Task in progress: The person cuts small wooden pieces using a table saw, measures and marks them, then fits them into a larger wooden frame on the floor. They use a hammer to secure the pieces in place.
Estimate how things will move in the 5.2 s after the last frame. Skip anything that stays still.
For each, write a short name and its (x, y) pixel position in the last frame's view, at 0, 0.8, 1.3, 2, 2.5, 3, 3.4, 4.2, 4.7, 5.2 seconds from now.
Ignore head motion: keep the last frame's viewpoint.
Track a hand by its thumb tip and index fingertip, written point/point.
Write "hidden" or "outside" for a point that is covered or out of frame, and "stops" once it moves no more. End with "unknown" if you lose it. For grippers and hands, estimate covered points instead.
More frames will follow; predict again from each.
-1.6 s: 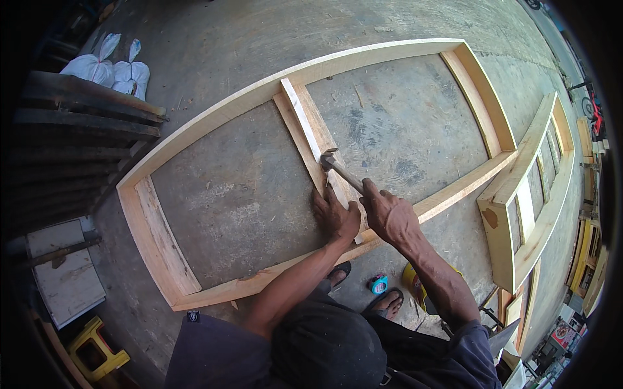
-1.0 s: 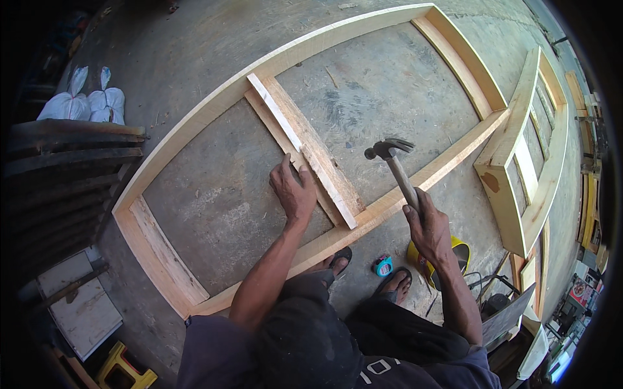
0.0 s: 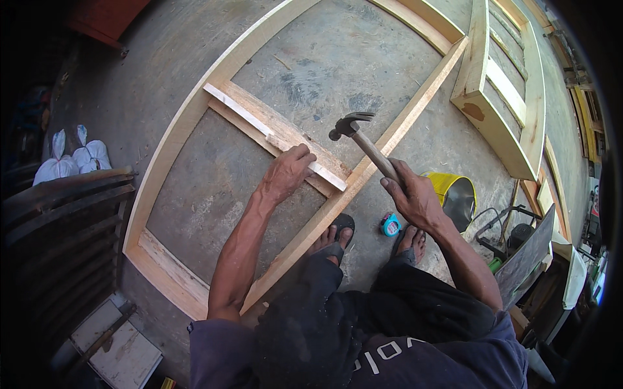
claw hammer: (372, 153) (376, 153) (376, 157) (396, 168) (409, 174) stops
wooden wedge: (238, 109) (238, 109) (238, 109) (237, 109) (278, 191) (305, 175) (308, 160) (374, 161) (431, 199) (459, 201)
wooden wedge: (313, 167) (315, 165) (319, 164) (315, 158) (302, 143) (314, 141) (325, 150) hidden hidden (438, 209)
left hand: (309, 173)/(313, 155) (310, 173)/(315, 157) (313, 170)/(317, 157) (257, 131)/(266, 118) (267, 140)/(263, 142) (263, 124)/(283, 117) (286, 118)/(301, 111) (371, 133)/(373, 132) (433, 161)/(433, 176) (473, 169)/(465, 184)
right hand: (385, 183)/(390, 163) (390, 185)/(394, 165) (387, 188)/(392, 168) (400, 190)/(405, 182) (317, 174)/(327, 145) (332, 185)/(335, 144) (322, 205)/(332, 159) (367, 206)/(402, 153) (432, 241)/(454, 211) (458, 250)/(475, 223)

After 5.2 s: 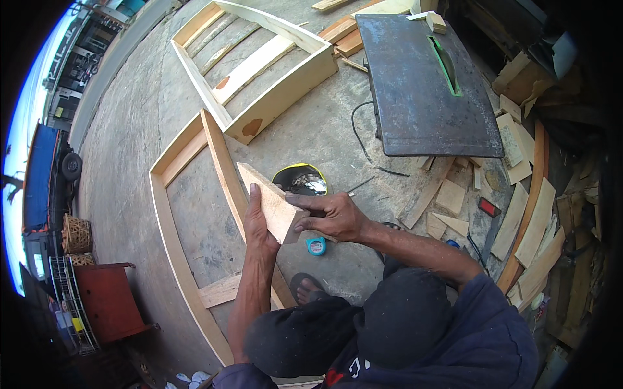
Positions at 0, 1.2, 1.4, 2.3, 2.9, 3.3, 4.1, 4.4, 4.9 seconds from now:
wooden wedge: (273, 206) (440, 103) (435, 95) (431, 86) (281, 100) (225, 322) (241, 301) (236, 288) (244, 296)
wooden wedge: (292, 216) (428, 100) (423, 91) (420, 83) (279, 90) (264, 185) (256, 303) (233, 277) (234, 275)
left hand: (249, 187)/(276, 183) (427, 113)/(434, 99) (423, 103)/(425, 90) (421, 95)/(423, 82) (285, 118)/(276, 102) (213, 314)/(205, 312) (224, 294)/(222, 302) (226, 285)/(218, 294) (233, 293)/(228, 297)
right hand: (299, 229)/(290, 197) (389, 225)/(388, 217) (388, 229)/(388, 220) (398, 223)/(395, 218) (374, 242)/(371, 236) (307, 246)/(306, 236) (431, 160)/(440, 157) (307, 262)/(303, 254) (282, 299)/(283, 296)

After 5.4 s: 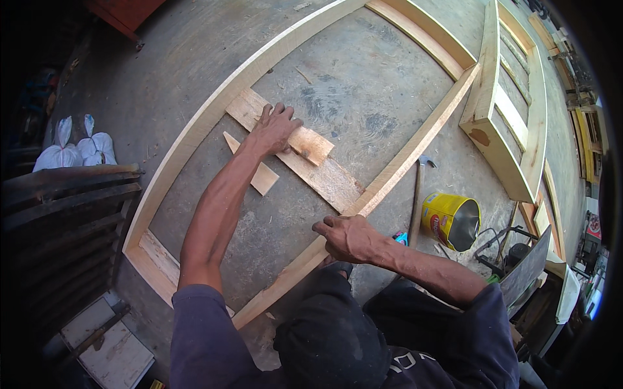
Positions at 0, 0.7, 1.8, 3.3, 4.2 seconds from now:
claw hammer: (418, 196) (418, 196) (418, 196) (416, 189) (370, 145)
wooden wedge: (304, 142) (337, 169) (248, 111) stops
left hand: (283, 150)/(299, 125) (321, 172)/(322, 161) (280, 122)/(265, 120) (274, 120)/(270, 118) (275, 127)/(272, 122)
right hand: (328, 242)/(321, 230) (377, 198)/(366, 180) (350, 186)/(345, 180) (414, 211)/(422, 197) (369, 176)/(383, 156)

